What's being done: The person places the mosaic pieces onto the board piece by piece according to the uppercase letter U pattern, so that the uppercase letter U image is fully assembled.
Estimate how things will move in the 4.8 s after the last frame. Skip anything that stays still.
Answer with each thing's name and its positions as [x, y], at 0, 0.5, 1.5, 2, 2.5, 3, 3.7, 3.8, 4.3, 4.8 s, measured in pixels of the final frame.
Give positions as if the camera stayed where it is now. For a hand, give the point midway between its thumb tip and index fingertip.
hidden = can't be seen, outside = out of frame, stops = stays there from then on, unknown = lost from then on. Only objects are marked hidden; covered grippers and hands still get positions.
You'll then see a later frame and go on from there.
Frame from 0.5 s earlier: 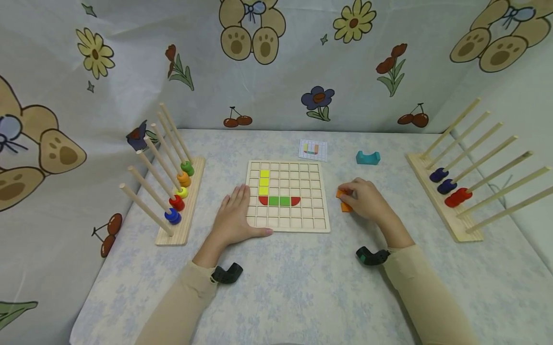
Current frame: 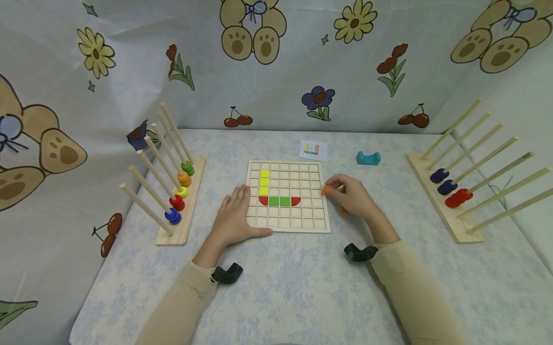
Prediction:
orange square mosaic tile: [326, 190] [297, 189] stops
orange square mosaic tile: [349, 187] [349, 187] [349, 187] [348, 187] [348, 187] [337, 184] [298, 180] stops
right hand: [329, 189] [299, 189] [298, 191] [333, 180] [353, 187] [342, 184] [301, 179] stops

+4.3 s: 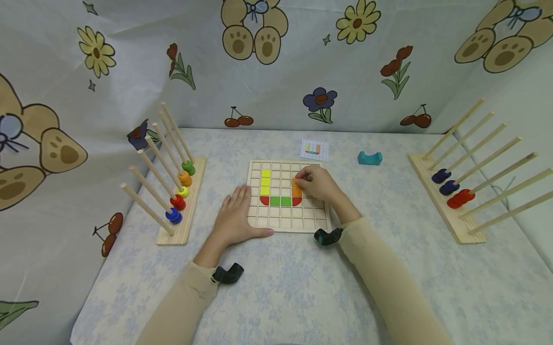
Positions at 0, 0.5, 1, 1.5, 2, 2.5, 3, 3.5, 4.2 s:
orange square mosaic tile: [348, 208] [348, 208] [348, 208] [348, 208] [346, 207] [341, 197] [311, 175] [297, 173] [295, 175]
right hand: [299, 180] [299, 182] [325, 180] [347, 199] [352, 207] [344, 198] [315, 175] [300, 171] [299, 172]

